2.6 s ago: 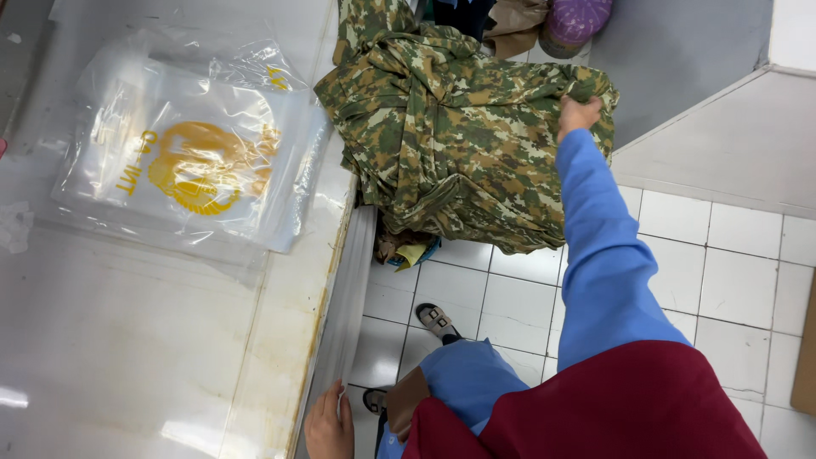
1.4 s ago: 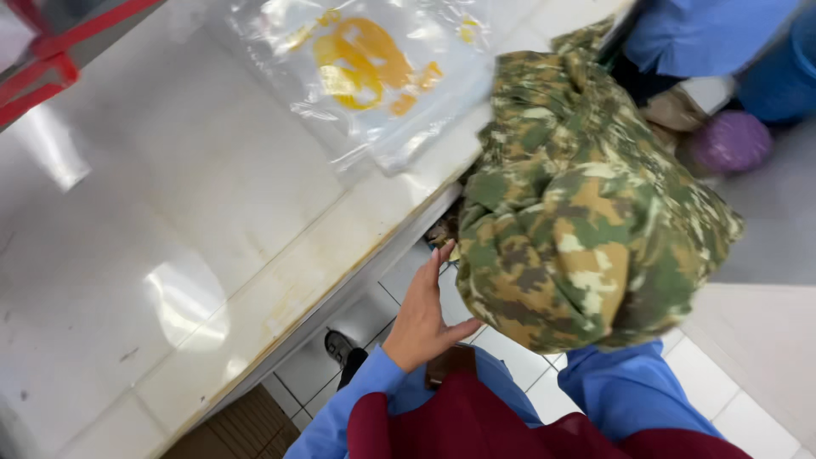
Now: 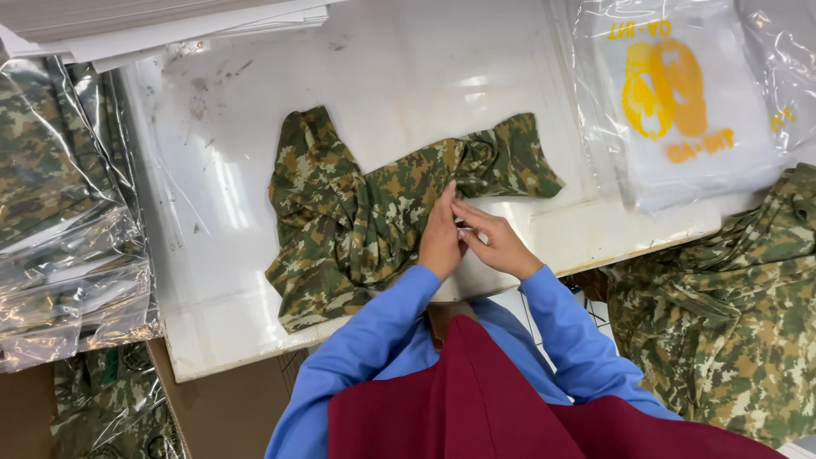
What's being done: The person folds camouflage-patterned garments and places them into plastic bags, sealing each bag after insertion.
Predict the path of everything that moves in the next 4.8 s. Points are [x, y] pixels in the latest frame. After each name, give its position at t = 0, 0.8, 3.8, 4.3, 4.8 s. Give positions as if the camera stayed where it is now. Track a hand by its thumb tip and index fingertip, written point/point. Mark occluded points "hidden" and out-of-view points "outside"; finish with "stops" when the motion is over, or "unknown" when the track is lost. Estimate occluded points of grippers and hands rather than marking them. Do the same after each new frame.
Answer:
camouflage T-shirt: [376, 210] [439, 164] [415, 146] [420, 159] [408, 167]
left hand: [475, 239]/[455, 189] [468, 204]/[444, 117] [407, 277]/[396, 255] [275, 280]/[252, 266] [274, 312]/[224, 318]
right hand: [459, 242]/[451, 214] [457, 153]/[443, 127] unknown

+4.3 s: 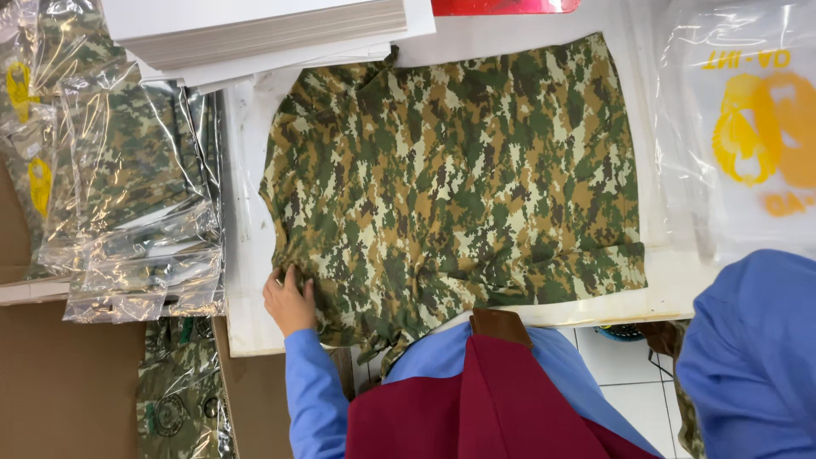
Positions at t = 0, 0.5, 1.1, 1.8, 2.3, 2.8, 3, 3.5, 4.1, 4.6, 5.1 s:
camouflage T-shirt: [453, 191] [434, 202] [434, 206] [425, 192] [412, 214] [412, 214] [412, 214] [412, 214] [412, 214] [412, 214] [420, 203]
white cardboard sheet: [217, 13] [217, 13] [217, 13] [217, 13] outside outside outside [249, 66] [355, 185] [329, 219] [321, 218]
left hand: [308, 285]/[289, 270] [302, 315]/[261, 313] [299, 345]/[256, 315] [316, 145]/[280, 113] [269, 255]/[247, 256] [264, 310]/[262, 307] [256, 303]/[245, 302] [231, 148]/[249, 153] [282, 282]/[264, 274] [264, 283]/[263, 283] [271, 283]/[259, 285]

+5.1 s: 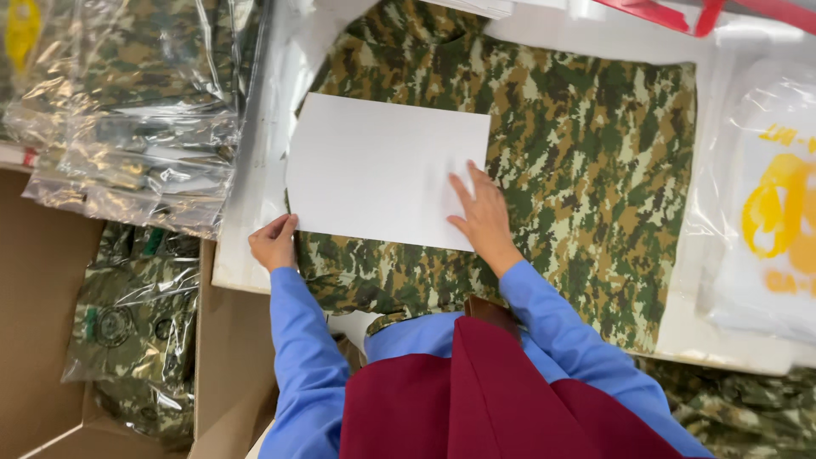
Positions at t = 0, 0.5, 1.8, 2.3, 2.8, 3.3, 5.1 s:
camouflage T-shirt: [523, 185] [524, 178] [530, 181] [547, 162] [515, 185] [498, 224] [504, 230]
white cardboard sheet: [386, 170] [396, 167] [501, 98] [501, 98] [501, 98] [361, 135] [344, 164]
left hand: [297, 224]/[282, 223] [338, 304]/[334, 320] [380, 166]/[365, 166] [387, 182]/[365, 167] [385, 71]/[362, 32] [336, 207]/[343, 197] [342, 204]/[316, 203]
right hand: [447, 228]/[460, 190] [436, 237]/[435, 201] [617, 239]/[641, 214] [401, 165]/[424, 145] [640, 151]/[645, 116] [675, 272]/[651, 232] [448, 160]/[439, 149]

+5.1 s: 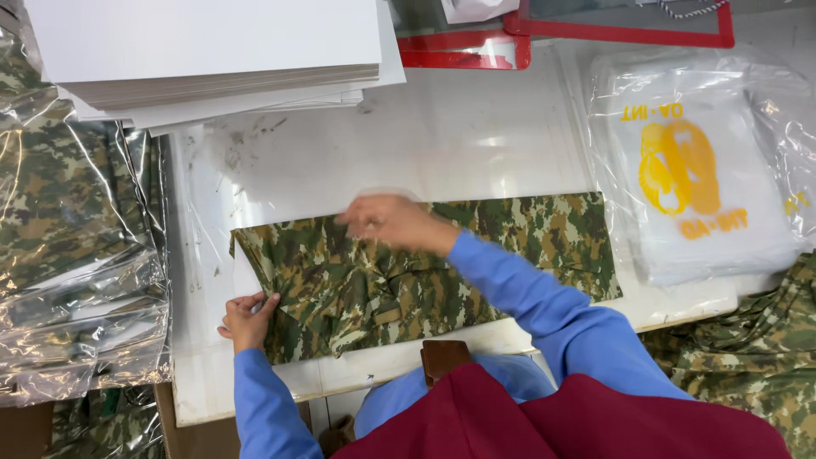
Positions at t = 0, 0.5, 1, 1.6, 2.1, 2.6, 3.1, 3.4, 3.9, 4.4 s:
camouflage T-shirt: [427, 274] [420, 271] [406, 270] [399, 252] [405, 251] [422, 254] [403, 270] [415, 212] [450, 198] [435, 207]
white cardboard sheet: [247, 274] [243, 273] [205, 292] [178, 284] [182, 287] [203, 289] [224, 290] [269, 291] [472, 290] [479, 299]
small clear plastic clip: hidden hidden hidden [257, 295] [253, 296] [250, 296] [247, 297] [292, 284] hidden hidden
left hand: [283, 295]/[258, 303] [274, 301]/[260, 309] [271, 299]/[262, 304] [265, 304]/[257, 308] [264, 302]/[257, 309] [266, 298]/[257, 312] [248, 307]/[207, 315] [300, 301]/[260, 321] [410, 298]/[386, 289] [399, 296]/[388, 292]

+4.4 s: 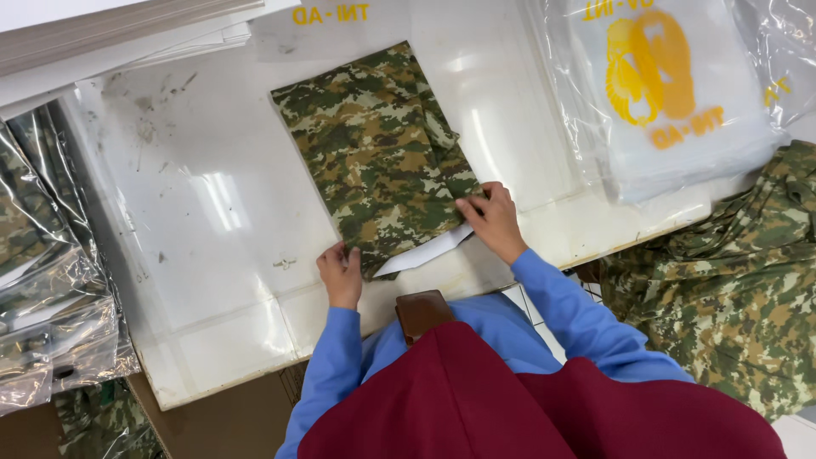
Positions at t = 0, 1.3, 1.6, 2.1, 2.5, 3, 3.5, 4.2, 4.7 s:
camouflage T-shirt: [376, 156] [402, 176] [409, 164] [377, 184] stops
clear plastic bag with yellow emblem: [634, 87] [631, 79] [644, 72] [455, 88] [409, 127] [400, 145] [404, 108] [375, 130] [316, 97]
left hand: [361, 255]/[350, 252] [386, 281]/[367, 265] [400, 259]/[390, 239] [406, 203]/[399, 186] [365, 236]/[367, 233] [397, 240]/[380, 250] [355, 251]/[359, 260] [327, 236]/[332, 232] [215, 172]/[190, 164]
right hand: [459, 210]/[463, 210] [604, 150]/[628, 134] [638, 109]/[639, 112] [398, 163]/[401, 162] [375, 233]/[369, 229] [389, 194]/[387, 203] [411, 157]/[410, 163] [425, 200]/[426, 200] [401, 92]/[394, 66]

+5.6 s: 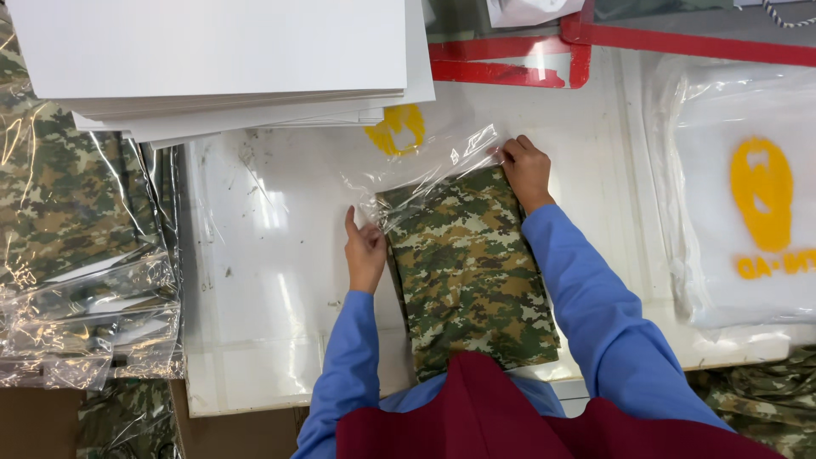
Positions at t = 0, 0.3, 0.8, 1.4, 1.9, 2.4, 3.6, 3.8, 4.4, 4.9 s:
camouflage T-shirt: [468, 268] [468, 268] [468, 268] [466, 284] [497, 291] [475, 302] outside outside hidden hidden
clear plastic bag with yellow emblem: [408, 140] [392, 144] [401, 144] [435, 143] [492, 258] [460, 253] outside outside hidden hidden
left hand: [381, 240]/[352, 211] [389, 275]/[378, 236] [494, 166]/[494, 157] [382, 252]/[391, 233] [419, 364]/[435, 346] [405, 403]/[397, 362] outside [6, 345]/outside [341, 341]/[343, 332] [642, 314]/[667, 314]
right hand: [490, 149]/[503, 157] [494, 193]/[526, 170] [495, 195]/[516, 178] [520, 229]/[521, 217] [569, 365]/[565, 366] [564, 374]/[557, 364] [49, 277]/[73, 245] [84, 271]/[109, 237] [448, 331]/[448, 318] outside

